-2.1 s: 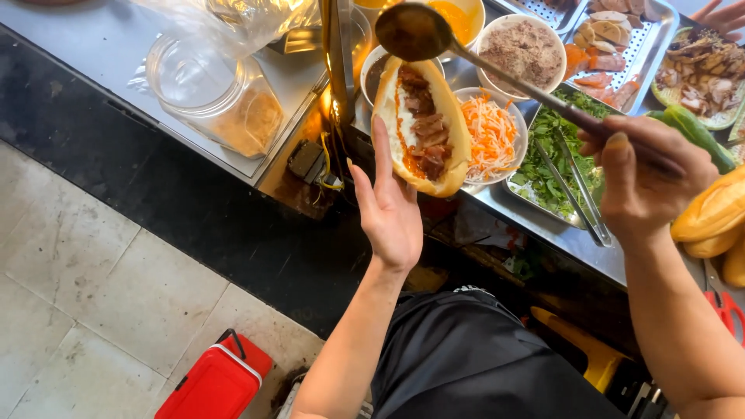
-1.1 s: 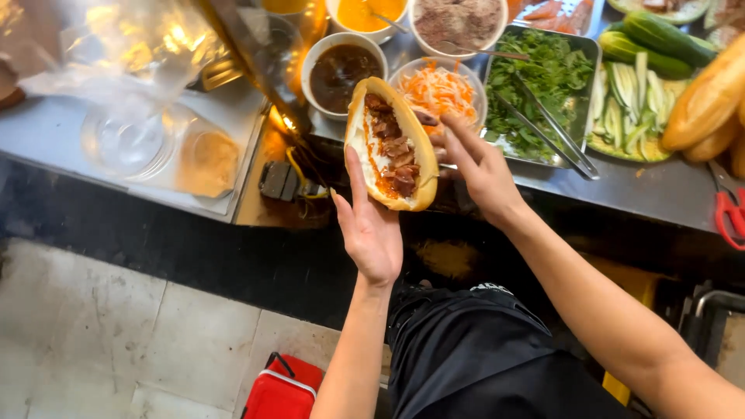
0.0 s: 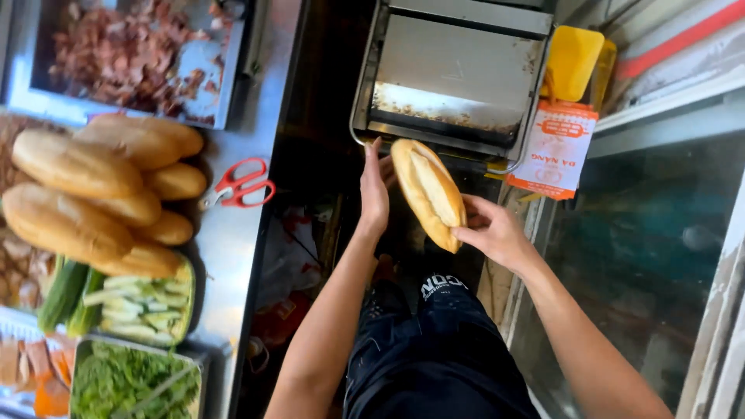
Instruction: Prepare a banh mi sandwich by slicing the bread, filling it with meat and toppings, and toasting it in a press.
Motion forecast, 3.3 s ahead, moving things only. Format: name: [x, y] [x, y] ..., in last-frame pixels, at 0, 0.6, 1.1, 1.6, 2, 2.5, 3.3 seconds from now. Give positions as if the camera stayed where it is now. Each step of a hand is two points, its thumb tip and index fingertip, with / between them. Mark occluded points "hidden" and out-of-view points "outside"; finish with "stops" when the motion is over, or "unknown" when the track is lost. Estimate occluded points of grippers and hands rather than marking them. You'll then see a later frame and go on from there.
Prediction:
banh mi sandwich: [428, 194] [463, 206] [453, 163] hidden hidden hidden hidden
metal sandwich press with hinged lid: [454, 79] [477, 87] [485, 85] [450, 95] [465, 95] [493, 95] [557, 154]
left hand: [368, 143]/[380, 137] [408, 173]/[394, 158] [417, 154]/[405, 141] [398, 197]/[393, 191] [409, 203]/[404, 197] [420, 201]/[413, 187] [387, 328]/[359, 318]
right hand: [449, 234]/[456, 197] [468, 231]/[485, 218] [465, 160]/[470, 157] [432, 212]/[430, 209] [427, 181]/[430, 181] [434, 174]/[435, 175] [369, 204]/[365, 196]

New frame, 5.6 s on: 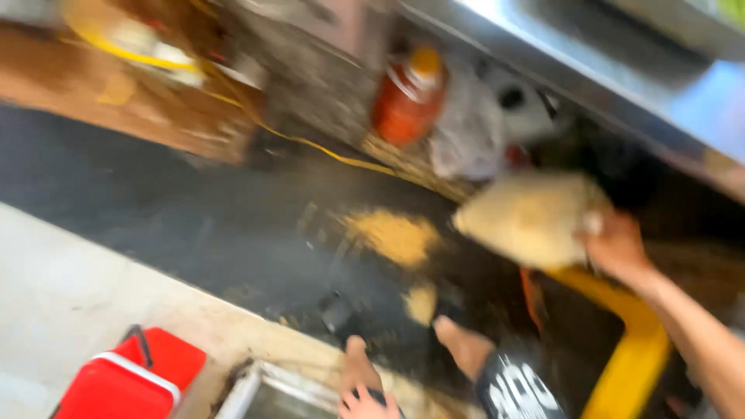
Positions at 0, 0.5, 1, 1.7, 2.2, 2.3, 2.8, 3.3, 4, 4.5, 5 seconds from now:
large clear bag of pork floss: [530, 219] [323, 311] outside [82, 30] outside stops
right hand: [587, 244]/[588, 231] [363, 291]/[364, 298] unknown

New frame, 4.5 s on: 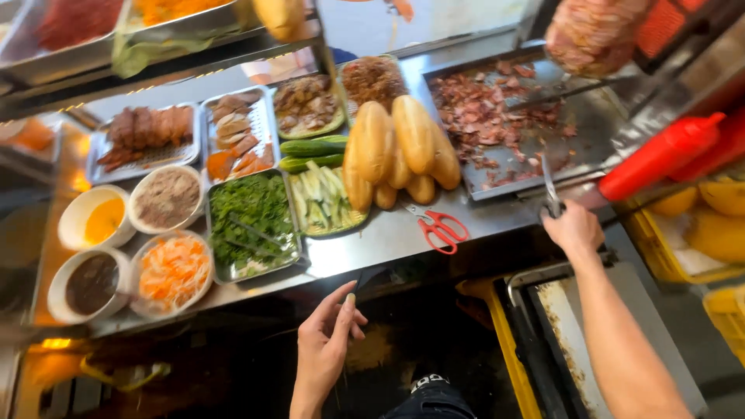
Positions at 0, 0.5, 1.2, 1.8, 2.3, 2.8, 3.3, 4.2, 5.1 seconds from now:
black-handled scissors: [551, 192] [308, 271] outside outside outside outside outside outside outside
left hand: [353, 307]/[357, 285] [198, 399]/[208, 372] outside outside outside outside outside outside outside

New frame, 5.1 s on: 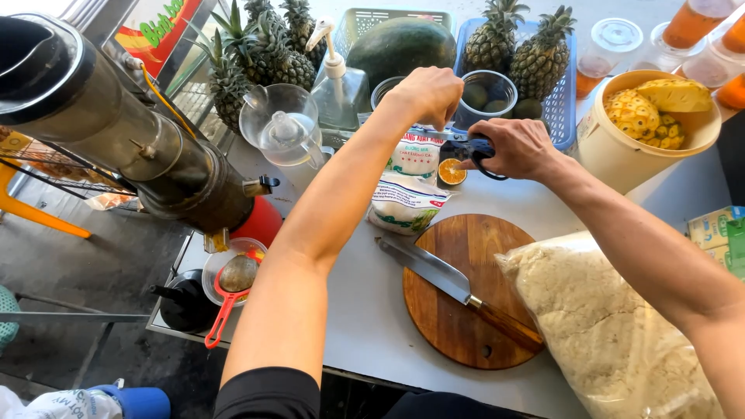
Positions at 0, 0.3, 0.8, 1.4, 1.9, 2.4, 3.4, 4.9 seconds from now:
black-handled scissors: [463, 145] [466, 146] [446, 140] [434, 134] [429, 128] [244, 350] hidden hidden
white sugar bag with red lettering: [416, 154] [424, 153] [410, 153] [399, 152] [396, 152] [396, 152] hidden hidden
thin clear plastic strip: hidden hidden hidden hidden [459, 78] outside outside hidden
left hand: [433, 125]/[441, 121] [441, 125]/[450, 120] [427, 115]/[435, 114] [412, 114]/[421, 114] [449, 75]/[446, 75] outside outside outside
right hand: [465, 166]/[478, 135] [465, 168]/[478, 136] [439, 164]/[459, 129] [444, 152]/[449, 124] [428, 151]/[443, 134] [267, 384]/[266, 340] outside outside

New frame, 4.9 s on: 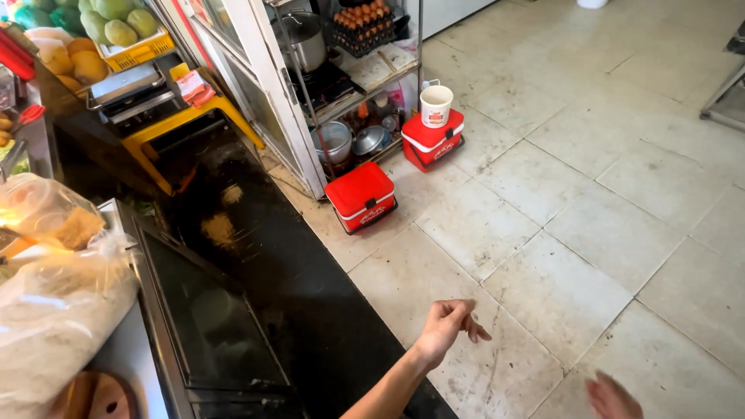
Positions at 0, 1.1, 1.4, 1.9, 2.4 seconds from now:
left hand: [471, 300]/[463, 324] [373, 114]/[381, 124] [389, 83]/[387, 86] [387, 62]/[392, 66] [446, 156]/[417, 164]
right hand: [586, 353]/[581, 352] [394, 80]/[388, 82] [400, 57]/[393, 60] [428, 49]/[425, 54] [429, 75]/[433, 84]

